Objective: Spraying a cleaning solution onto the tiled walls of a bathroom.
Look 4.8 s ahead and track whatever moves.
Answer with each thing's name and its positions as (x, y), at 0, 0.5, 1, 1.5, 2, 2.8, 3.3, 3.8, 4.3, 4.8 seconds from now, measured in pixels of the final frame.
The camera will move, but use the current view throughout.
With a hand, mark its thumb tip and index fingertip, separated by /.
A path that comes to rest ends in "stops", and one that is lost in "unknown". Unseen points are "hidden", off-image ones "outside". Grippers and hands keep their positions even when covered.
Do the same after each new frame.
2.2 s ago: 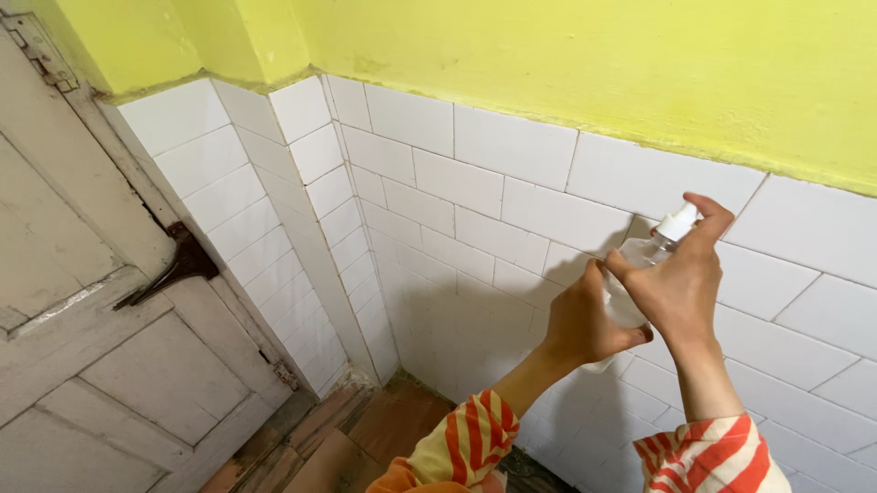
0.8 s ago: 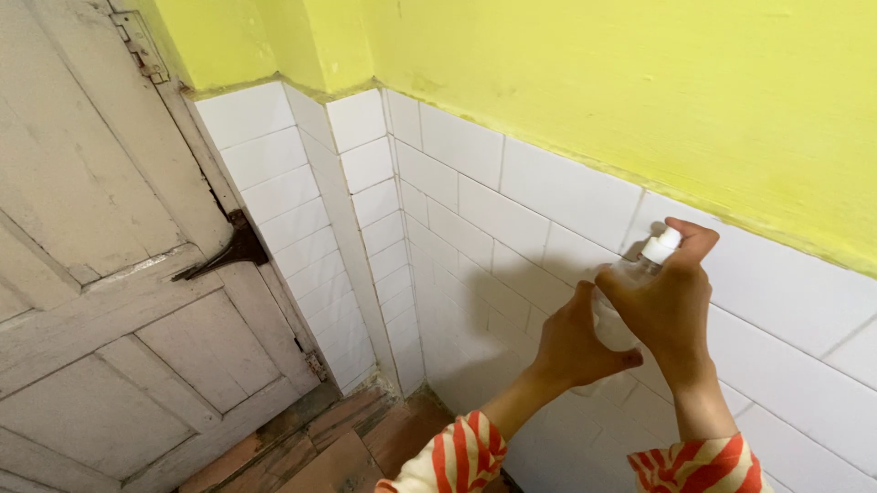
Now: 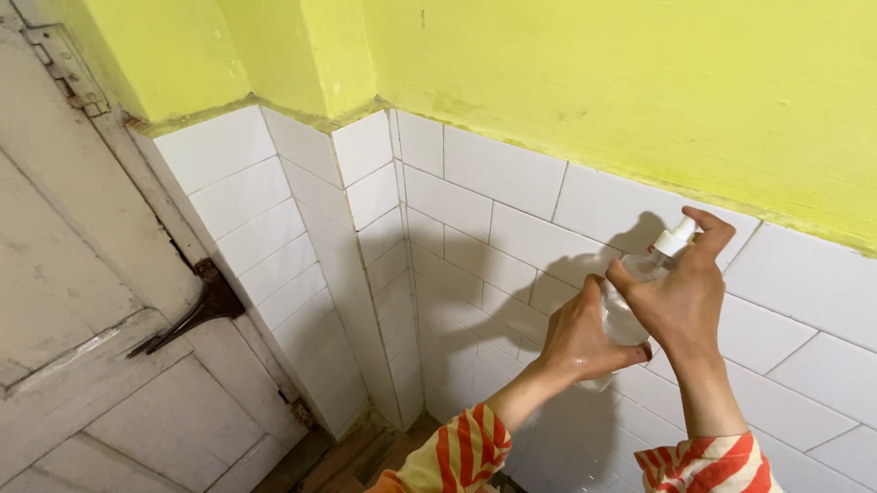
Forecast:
clear spray bottle with white pump: (629, 301) (582, 302) (568, 295) (561, 269) (538, 253) (476, 233) (454, 227) (449, 223) (439, 221) (437, 227)
left hand: (644, 356)/(604, 297) (601, 354)/(567, 291) (582, 345)/(551, 291) (576, 316)/(545, 266) (558, 293)/(523, 244) (489, 274)/(468, 236) (460, 266)/(445, 230) (454, 260)/(442, 225) (447, 254)/(443, 222) (445, 256)/(446, 226)
right hand: (615, 266)/(694, 215) (569, 263)/(637, 218) (558, 255)/(624, 212) (550, 232)/(609, 192) (524, 218)/(568, 177) (466, 200)/(510, 164) (446, 195)/(491, 164) (442, 188)/(484, 160) (428, 185)/(466, 149) (428, 186)/(468, 156)

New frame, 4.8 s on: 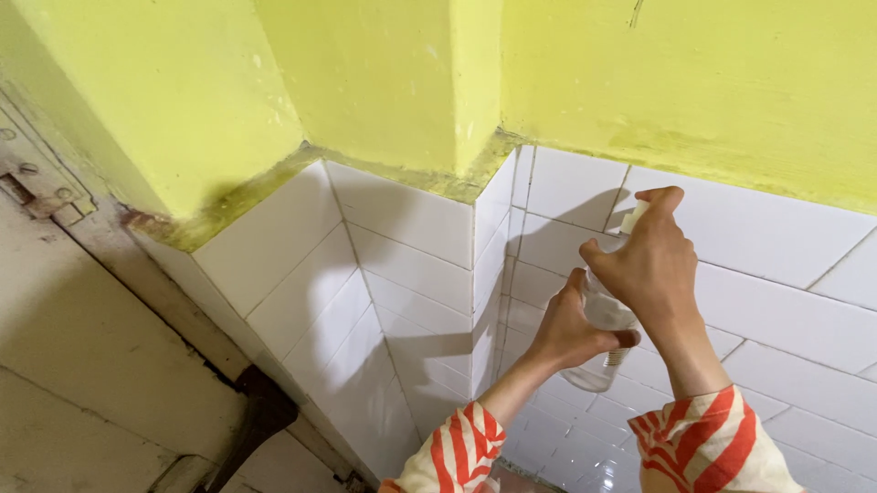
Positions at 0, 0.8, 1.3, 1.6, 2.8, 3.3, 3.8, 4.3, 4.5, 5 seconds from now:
clear spray bottle with white pump: (610, 300) (549, 290) (539, 308) (542, 322) (522, 300) (524, 272) (567, 260) (611, 276) (634, 283) (664, 303)
left hand: (636, 342)/(603, 289) (582, 328)/(529, 286) (576, 345)/(518, 305) (577, 363)/(522, 319) (540, 330)/(498, 299) (544, 309)/(495, 280) (582, 305)/(536, 262) (619, 323)/(573, 272) (634, 334)/(596, 278) (672, 355)/(626, 292)
right hand: (589, 245)/(649, 199) (518, 269)/(564, 199) (517, 290)/(555, 226) (518, 307)/(557, 242) (543, 218)/(515, 252) (537, 189)/(516, 218) (596, 183)/(573, 205) (661, 198)/(626, 223) (697, 210)/(655, 231) (730, 230)/(686, 240)

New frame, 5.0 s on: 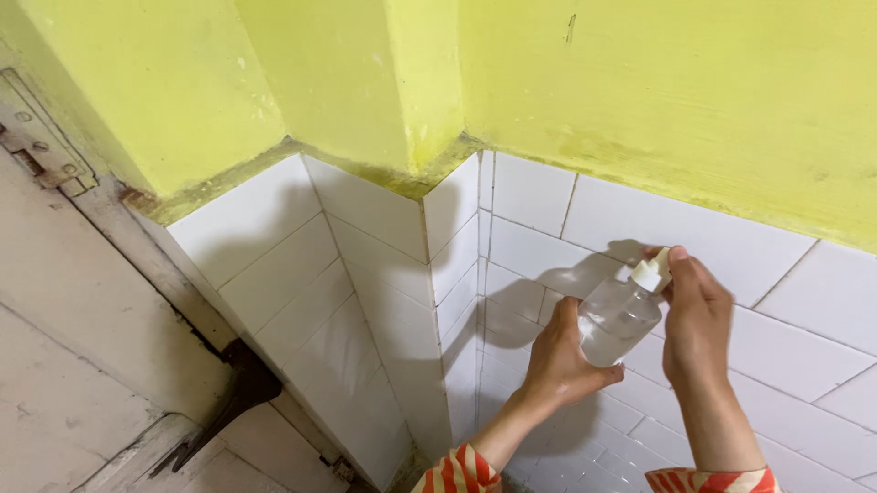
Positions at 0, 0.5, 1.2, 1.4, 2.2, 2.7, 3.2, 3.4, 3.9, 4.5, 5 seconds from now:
clear spray bottle with white pump: (617, 318) (551, 327) (478, 348) (476, 344) (487, 324) (505, 311) (511, 320) (510, 325) (497, 331) (495, 288) (508, 322)
left hand: (622, 370)/(586, 304) (566, 366)/(524, 313) (496, 375)/(455, 342) (494, 371)/(454, 341) (504, 356)/(464, 324) (519, 347)/(482, 307) (523, 357)/(487, 316) (524, 363)/(486, 321) (516, 363)/(478, 331) (516, 324)/(471, 290) (523, 358)/(480, 317)
right hand: (678, 249)/(643, 256) (582, 255)/(567, 262) (496, 273)/(453, 306) (484, 284)/(467, 301) (498, 261)/(482, 272) (533, 244)/(515, 265) (534, 256)/(517, 274) (528, 267)/(510, 279) (509, 264)/(498, 278) (513, 213)/(488, 231) (525, 250)/(514, 264)

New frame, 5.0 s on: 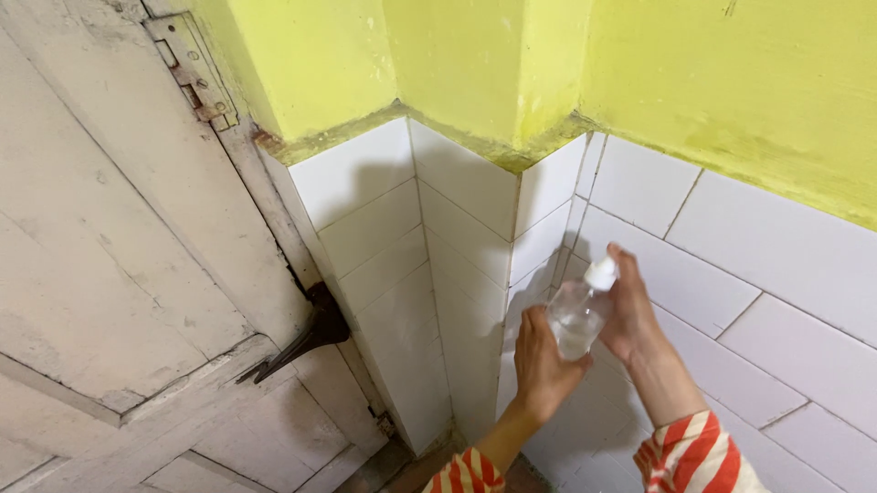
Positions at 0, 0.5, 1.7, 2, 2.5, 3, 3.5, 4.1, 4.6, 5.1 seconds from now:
clear spray bottle with white pump: (578, 319) (555, 383) (634, 362) (620, 346) (606, 343) (598, 350) (594, 344) (595, 343) (579, 330) (635, 378)
left hand: (587, 359)/(549, 309) (570, 408)/(538, 371) (641, 401)/(609, 341) (624, 388)/(599, 335) (610, 386)/(591, 332) (606, 395)/(588, 343) (615, 394)/(594, 347) (617, 393)/(601, 336) (603, 378)/(588, 320) (647, 435)/(642, 368)
right hand: (613, 247)/(596, 261) (577, 323)/(566, 329) (687, 305)/(642, 319) (673, 295)/(635, 307) (654, 293)/(649, 291) (641, 296)/(651, 301) (566, 316)/(668, 277) (578, 310)/(660, 275) (565, 298)/(632, 259) (626, 340)/(722, 323)

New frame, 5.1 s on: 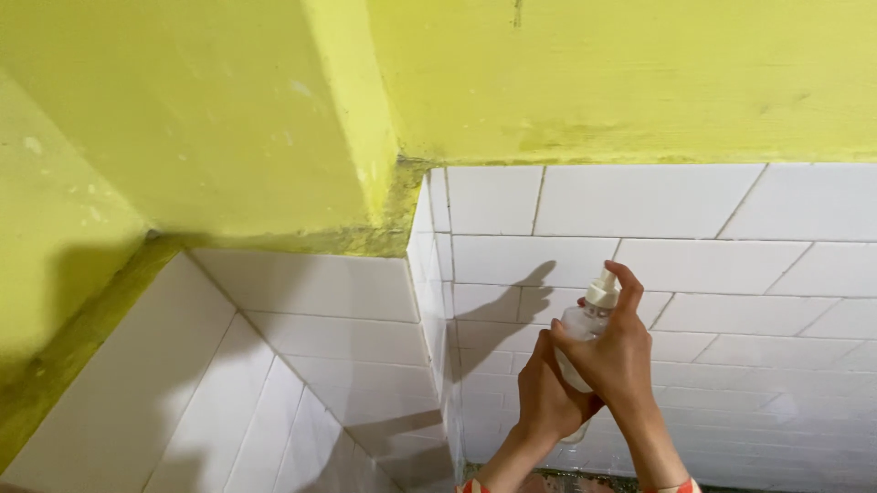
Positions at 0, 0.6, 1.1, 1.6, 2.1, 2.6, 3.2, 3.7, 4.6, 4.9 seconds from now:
clear spray bottle with white pump: (581, 351) (643, 357) (698, 371) (742, 379) (761, 376) (799, 387) (871, 395) outside outside outside
left hand: (620, 390)/(572, 336) (681, 402)/(634, 340) (737, 421)/(683, 355) (791, 428)/(728, 360) (804, 426)/(741, 353) (841, 442)/(776, 367) outside/(831, 372) outside/(876, 384) outside outside
right hand: (555, 324)/(612, 266) (622, 327)/(693, 281) (678, 341)/(765, 292) (722, 344)/(811, 300) (740, 342)/(839, 293) (780, 350)/outside (855, 358)/outside outside outside outside

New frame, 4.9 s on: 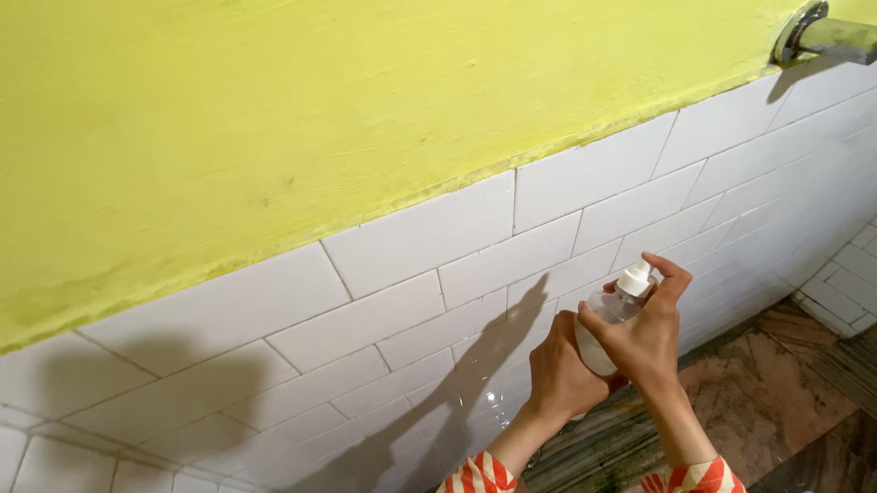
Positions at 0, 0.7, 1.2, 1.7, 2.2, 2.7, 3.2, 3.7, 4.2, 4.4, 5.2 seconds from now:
clear spray bottle with white pump: (602, 336) (604, 322) (649, 300) (689, 290) (704, 289) (710, 270) (708, 261) (746, 257) (799, 243) (811, 241) (821, 223)
left hand: (633, 371)/(588, 320) (632, 361)/(590, 309) (681, 332)/(628, 286) (723, 323)/(664, 280) (741, 324)/(677, 284) (736, 309)/(684, 267) (737, 296)/(687, 255) (759, 295)/(717, 252) (822, 279)/(762, 244) (839, 280)/(774, 242) (843, 261)/(783, 226)
right hand: (583, 304)/(648, 259) (586, 292)/(650, 247) (629, 272)/(689, 226) (670, 267)/(725, 210) (685, 265)/(739, 213) (690, 247)/(748, 196) (692, 234)/(752, 191) (731, 229)/(800, 185) (786, 217)/(848, 166) (799, 219)/(854, 168) (809, 201)/(866, 151)

